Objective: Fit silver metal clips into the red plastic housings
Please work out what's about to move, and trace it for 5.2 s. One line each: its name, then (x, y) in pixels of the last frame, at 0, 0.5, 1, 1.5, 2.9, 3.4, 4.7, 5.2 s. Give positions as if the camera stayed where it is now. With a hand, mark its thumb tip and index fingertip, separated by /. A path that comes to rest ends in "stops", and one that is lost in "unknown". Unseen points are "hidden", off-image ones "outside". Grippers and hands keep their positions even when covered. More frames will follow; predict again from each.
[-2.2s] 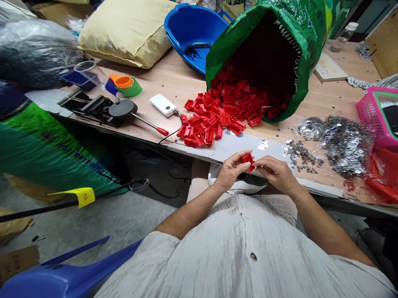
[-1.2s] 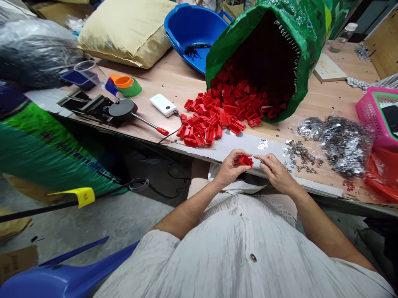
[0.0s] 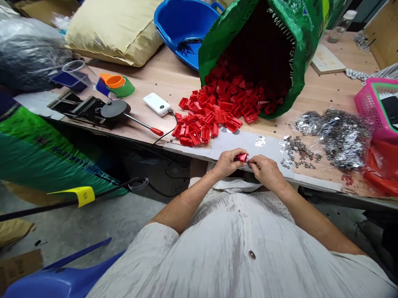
red plastic housing: (242, 157) (237, 158) (243, 163) (238, 174) hidden hidden hidden hidden
red plastic housing: hidden hidden hidden hidden hidden (244, 150) (251, 166) (253, 168)
small yellow-handled screwdriver: (254, 165) hidden hidden hidden (303, 161) (299, 160) (267, 166) (267, 168)
left hand: (246, 164)/(249, 157) (241, 155)/(238, 155) (240, 155)/(242, 159) (239, 169)/(234, 173) (237, 133)/(236, 124) (244, 139)/(253, 143) (256, 167)/(256, 162) (254, 168)/(258, 164)
right hand: (252, 164)/(248, 165) (256, 166)/(249, 154) (251, 165)/(244, 159) (255, 167)/(249, 164) (297, 159)/(295, 158) (290, 156)/(290, 155) (261, 166)/(257, 166) (263, 168)/(256, 168)

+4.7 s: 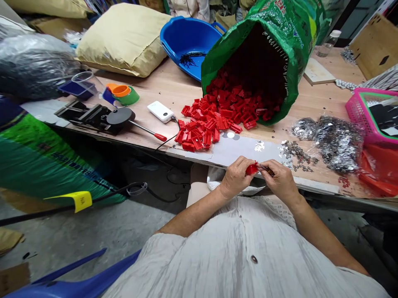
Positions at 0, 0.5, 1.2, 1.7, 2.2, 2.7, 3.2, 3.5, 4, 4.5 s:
small yellow-handled screwdriver: (267, 169) (267, 170) (268, 170) (268, 171) (269, 169) (269, 167) (272, 165) stops
left hand: (256, 170)/(257, 165) (255, 171)/(259, 166) (258, 171)/(256, 164) (258, 175)/(257, 166) (256, 172)/(257, 166) (257, 171)/(259, 163) (259, 168)/(258, 156) (259, 168)/(259, 158) (259, 170)/(259, 161) (260, 172)/(263, 165)
right hand: (261, 168)/(257, 169) (263, 171)/(257, 171) (260, 173)/(256, 168) (259, 173)/(257, 174) (260, 169)/(260, 171) (262, 167)/(259, 169) (265, 163)/(262, 165) (265, 164)/(260, 165) (265, 167)/(260, 166) (263, 168)/(267, 168)

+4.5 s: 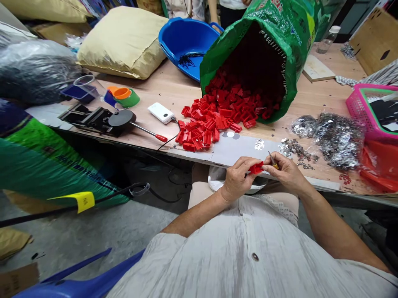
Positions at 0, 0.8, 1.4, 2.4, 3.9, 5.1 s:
red plastic housing: (256, 168) (255, 177) (239, 162) (243, 158) stops
small yellow-handled screwdriver: (274, 162) (267, 170) (267, 144) (261, 161) (262, 167) (256, 166)
left hand: (259, 170)/(262, 163) (261, 183)/(260, 174) (243, 166)/(239, 157) (246, 161)/(244, 147) (249, 168)/(251, 156) (249, 168)/(249, 159)
right hand: (263, 166)/(267, 166) (260, 176)/(262, 173) (264, 146)/(262, 146) (252, 163)/(251, 164) (257, 168)/(252, 166) (254, 167)/(250, 166)

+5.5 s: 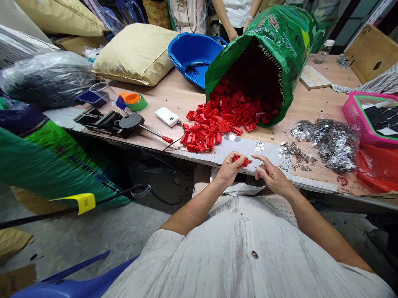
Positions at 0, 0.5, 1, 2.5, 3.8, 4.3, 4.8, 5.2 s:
red plastic housing: hidden hidden hidden (242, 142) (241, 167) (239, 165) (238, 150) (236, 149)
small yellow-handled screwdriver: hidden hidden hidden hidden (283, 146) (280, 143) (267, 149) (263, 150)
left hand: (245, 158)/(243, 159) (242, 158)/(245, 161) (249, 173)/(242, 161) (239, 162)/(232, 149) (239, 164)/(240, 157) (239, 162)/(238, 156) (240, 154)/(236, 140) (241, 154)/(234, 138)
right hand: (257, 169)/(252, 158) (252, 166)/(245, 162) (258, 163)/(250, 161) (246, 143)/(245, 144) (280, 147)/(279, 146) (274, 143)/(272, 145) (257, 151)/(255, 152) (254, 151)/(253, 152)

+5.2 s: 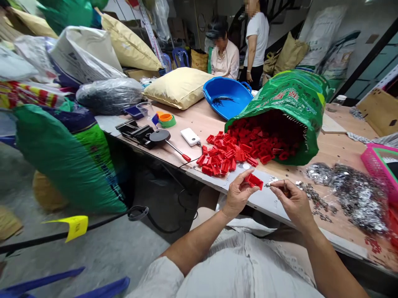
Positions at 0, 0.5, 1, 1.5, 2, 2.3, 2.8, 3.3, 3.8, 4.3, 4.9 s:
red plastic housing: (254, 181) (252, 182) (258, 187) (263, 195) (264, 202) (264, 203) (263, 208) (262, 204) (263, 202) (261, 205) (255, 195)
small yellow-handled screwdriver: (282, 188) (282, 188) (282, 194) (282, 193) (282, 201) (284, 195) (278, 200) (276, 203) (278, 201) (275, 206) (280, 183)
left hand: (260, 188)/(254, 170) (253, 184)/(253, 170) (262, 195)/(257, 177) (261, 190)/(270, 185) (264, 195)/(269, 198) (265, 196)/(271, 191) (267, 202)/(270, 196) (272, 213)/(269, 201) (268, 209)/(268, 199) (265, 212)/(264, 203) (256, 196)/(255, 185)
right hand: (273, 187)/(271, 188) (272, 188)/(271, 186) (272, 191)/(270, 191) (275, 192)/(270, 190) (275, 198)/(267, 197) (276, 197)/(270, 196) (268, 203)/(274, 205) (268, 203)/(273, 205) (267, 202)/(270, 200) (268, 212)/(266, 207) (276, 185)/(277, 187)

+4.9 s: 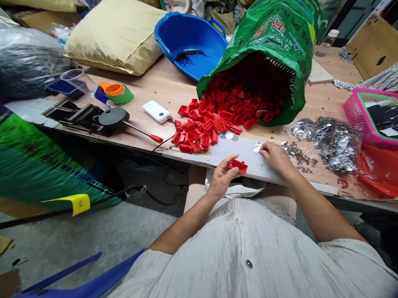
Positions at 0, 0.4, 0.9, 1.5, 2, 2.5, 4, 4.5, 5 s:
red plastic housing: (238, 166) (241, 165) (243, 166) (238, 163) (239, 164) (240, 164) (242, 175) hidden hidden
small yellow-handled screwdriver: (264, 148) (268, 158) (262, 164) (257, 166) (255, 171) (252, 171) hidden (268, 146) (263, 144)
left hand: (239, 168)/(238, 156) (246, 171)/(243, 156) (250, 174)/(246, 158) (246, 171)/(244, 160) (243, 172)/(247, 161) (244, 171)/(246, 162) (240, 168)/(238, 174) (236, 178)/(233, 174) (219, 156)/(218, 152)
right hand: (261, 151)/(261, 153) (256, 161)/(260, 155) (251, 167)/(253, 164) (256, 168)/(249, 165) (251, 172)/(246, 170) (249, 172)/(245, 171) (254, 170)/(245, 168) (267, 148)/(263, 147) (263, 147)/(262, 147)

